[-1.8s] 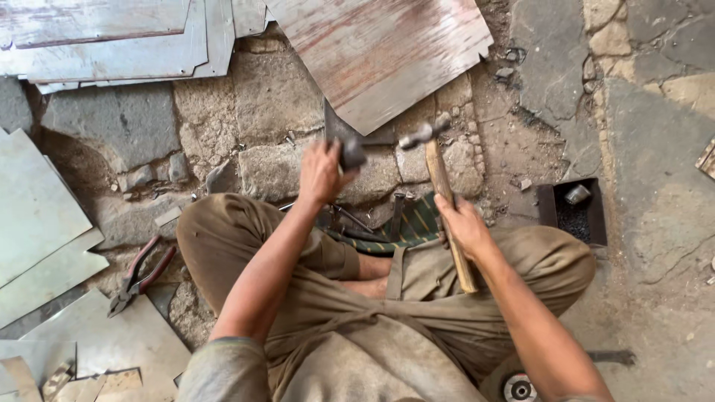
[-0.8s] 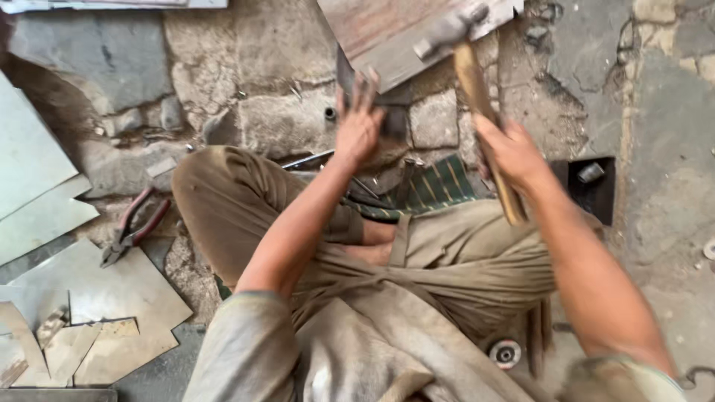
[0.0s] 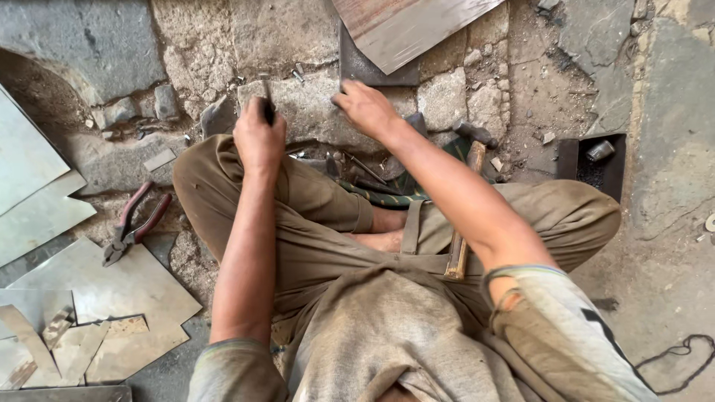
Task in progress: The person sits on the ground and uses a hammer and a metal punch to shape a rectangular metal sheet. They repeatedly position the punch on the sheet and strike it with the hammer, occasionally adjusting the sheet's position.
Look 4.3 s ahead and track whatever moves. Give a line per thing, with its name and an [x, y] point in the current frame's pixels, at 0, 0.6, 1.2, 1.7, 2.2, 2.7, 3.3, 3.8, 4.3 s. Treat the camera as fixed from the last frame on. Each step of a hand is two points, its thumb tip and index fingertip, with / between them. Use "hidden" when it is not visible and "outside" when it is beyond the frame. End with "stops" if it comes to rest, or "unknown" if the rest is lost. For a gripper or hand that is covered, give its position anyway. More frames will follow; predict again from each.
ball-peen hammer with wooden handle: [469, 184] [469, 184] [469, 184] [469, 184] [469, 184] [469, 184] [469, 184] [492, 200] [552, 182]
rust-streaked metal sheet: [408, 22] [408, 22] outside outside [276, 32] [300, 57] [306, 57] [295, 57] [295, 57]
slim metal punch: [266, 98] [377, 169] [367, 89] [272, 93] [145, 98] [180, 94] [171, 94] [372, 91] [397, 100]
small dark metal block: [414, 123] [414, 134] [422, 156] stops
small hollow metal cylinder: [337, 100] [390, 125] stops
left hand: [273, 116]/[270, 113] [374, 180]/[370, 176] [389, 83]/[383, 96] [279, 90]/[282, 110] [179, 102]/[170, 117] [207, 101]/[197, 110] [189, 99]/[187, 103] [381, 87]/[371, 80] [402, 109]/[399, 102]
right hand: [342, 111]/[339, 99] [399, 136]/[419, 101] [439, 152]/[442, 131] [484, 108]/[476, 107] [395, 63]/[396, 67] [406, 93]/[416, 103] [414, 106]/[423, 117] [471, 186]/[465, 185] [524, 242]/[504, 239]

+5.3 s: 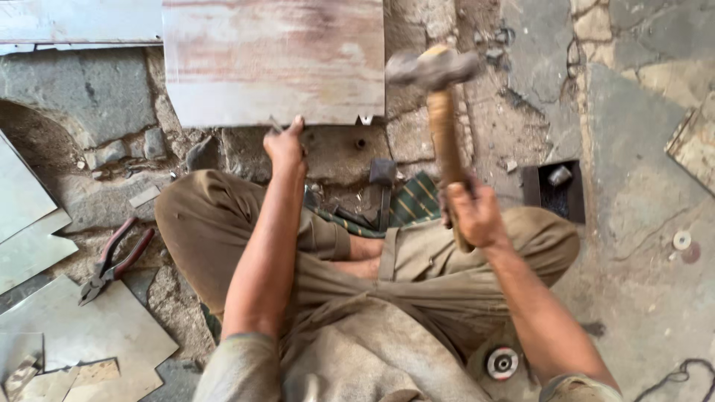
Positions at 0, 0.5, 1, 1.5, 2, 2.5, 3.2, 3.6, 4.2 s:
ball-peen hammer with wooden handle: [446, 136] [388, 116] [477, 175] [481, 175] [492, 176] [606, 222] [526, 148] [416, 144] [533, 201]
rust-streaked metal sheet: [274, 56] [255, 58] [281, 73] [287, 75] [292, 79] [292, 79] [304, 65] [301, 56] [292, 48]
slim metal punch: [276, 126] [264, 111] [289, 138] [290, 140] [342, 109] [368, 126] [340, 125] [339, 121] [393, 174]
left hand: [298, 116]/[293, 128] [287, 98]/[282, 109] [309, 127]/[305, 130] [306, 134]/[304, 141] [347, 101]/[339, 99] [377, 128]/[370, 119] [326, 127]/[335, 114] [327, 114]/[333, 100] [387, 186]/[378, 161]
right hand: [455, 184]/[442, 179] [415, 149]/[421, 157] [476, 178]/[453, 198] [468, 179]/[448, 199] [474, 207]/[453, 220] [485, 222]/[478, 209] [510, 206]/[483, 202] [427, 163]/[436, 159] [520, 209]/[500, 226]

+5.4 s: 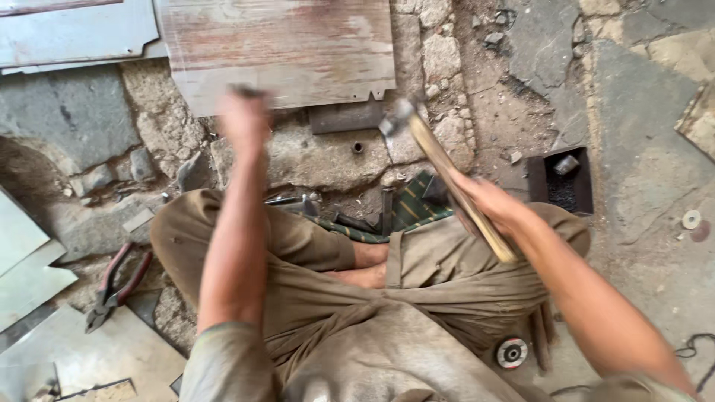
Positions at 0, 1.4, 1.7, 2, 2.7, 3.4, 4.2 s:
ball-peen hammer with wooden handle: [441, 168] [450, 216] [445, 225] [460, 246] [462, 245] [451, 237] [449, 169]
rust-streaked metal sheet: [279, 50] [348, 91] [354, 92] [354, 92] [352, 101] [347, 95] [347, 95]
slim metal punch: [248, 93] [274, 145] [272, 141] [323, 126] [334, 159] [338, 129] [352, 125]
left hand: [264, 96]/[251, 95] [297, 151]/[288, 156] [274, 132]/[274, 130] [342, 127]/[336, 121] [319, 159]/[329, 146] [343, 124]/[334, 119] [366, 131]/[363, 125]
right hand: [452, 174]/[456, 203] [443, 226]/[460, 207] [435, 220]/[431, 226] [450, 250]/[451, 255] [456, 259]/[452, 246] [447, 252]/[442, 248] [458, 202]/[455, 207]

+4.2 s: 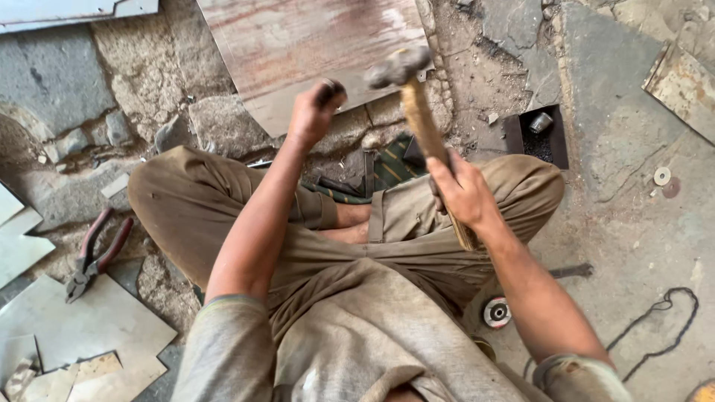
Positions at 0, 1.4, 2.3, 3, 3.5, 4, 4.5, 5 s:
ball-peen hammer with wooden handle: [425, 132] [461, 139] [488, 180] [472, 194] [444, 186] [420, 137] [425, 146] [567, 140]
rust-streaked metal sheet: [313, 50] [336, 36] [376, 55] [378, 50] [378, 50] [378, 50] [375, 39] [377, 29]
slim metal punch: [328, 93] [227, 61] [301, 74] [322, 92] [339, 91] [354, 96] [287, 46] [301, 45]
left hand: [343, 99]/[340, 93] [257, 71]/[241, 77] [314, 86]/[296, 93] [322, 86]/[318, 83] [347, 95]/[344, 89] [361, 104]/[361, 102] [307, 57]/[286, 59] [323, 62]/[284, 45]
right hand: [434, 164]/[433, 171] [474, 153]/[458, 171] [494, 189]/[476, 206] [481, 201]/[459, 220] [455, 202]/[441, 213] [432, 169]/[432, 172] [434, 174]/[427, 183] [469, 173]/[450, 150]

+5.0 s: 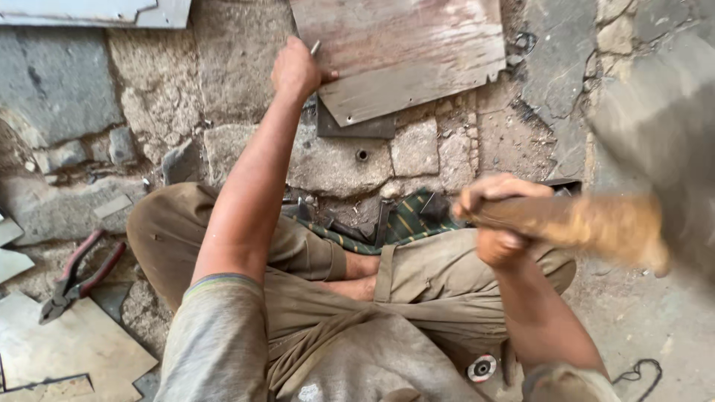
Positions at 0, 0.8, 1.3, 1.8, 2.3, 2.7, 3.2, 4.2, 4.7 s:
ball-peen hammer with wooden handle: [603, 218] [392, 241] [400, 242] [400, 242] [400, 242] [400, 242] [400, 242] [498, 216] [446, 168]
rust-streaked metal sheet: [400, 50] [402, 13] [531, 60] [409, 53] [222, 72] [247, 76] [244, 79] [249, 86] [249, 86]
slim metal punch: [314, 50] [340, 55] [361, 60] [315, 51] [214, 115] [227, 120] [230, 122] [356, 108] [371, 116]
left hand: [335, 72]/[296, 48] [327, 34]/[315, 49] [386, 63]/[377, 98] [338, 51]/[328, 48] [235, 104]/[234, 118] [248, 115]/[247, 123] [253, 118]/[251, 123] [364, 102]/[355, 98] [371, 125]/[368, 122]
right hand: [488, 225]/[468, 194] [397, 223]/[403, 227] [513, 214]/[517, 200] [500, 184]/[494, 177] [408, 102]/[407, 98] [410, 119]/[412, 119] [405, 120]/[407, 120] [484, 248]/[477, 242] [451, 207]/[444, 200]

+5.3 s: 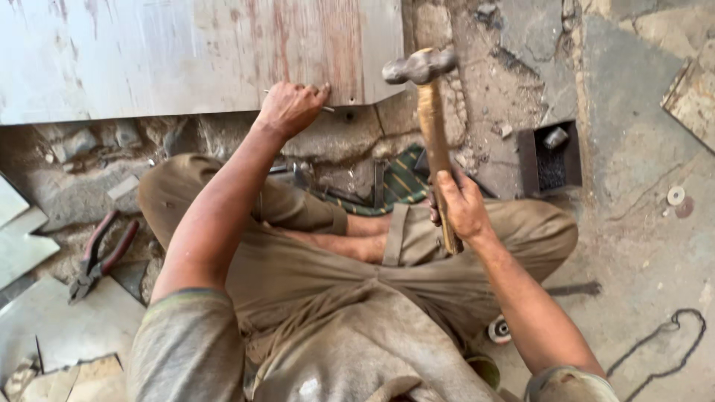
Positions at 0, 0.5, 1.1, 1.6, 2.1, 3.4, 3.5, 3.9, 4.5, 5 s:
ball-peen hammer with wooden handle: [432, 136] [406, 102] [381, 155] [386, 209] [386, 209] [386, 209] [386, 209] [400, 206] [639, 226] [442, 142]
rust-streaked metal sheet: [201, 54] [201, 41] [189, 35] [179, 34] [245, 54] [245, 51] stops
slim metal punch: [324, 108] [331, 48] [292, 51] [155, 103] [244, 107] [245, 108] [243, 109] [323, 89] [354, 89] [285, 95]
left hand: [312, 99]/[323, 85] [330, 68]/[339, 30] [288, 63]/[289, 53] [178, 89]/[179, 93] [265, 97]/[260, 105] [260, 104]/[261, 108] [256, 107]/[257, 109] [328, 79]/[321, 75] [358, 96]/[353, 92] [302, 93]/[304, 92]
right hand: [445, 172]/[433, 177] [403, 133]/[411, 125] [398, 172]/[400, 188] [384, 59]/[391, 68] [447, 96]/[448, 98] [453, 101]/[451, 106] [447, 108]/[456, 113] [382, 214]/[390, 206] [596, 233]/[565, 187] [440, 185]/[431, 186]

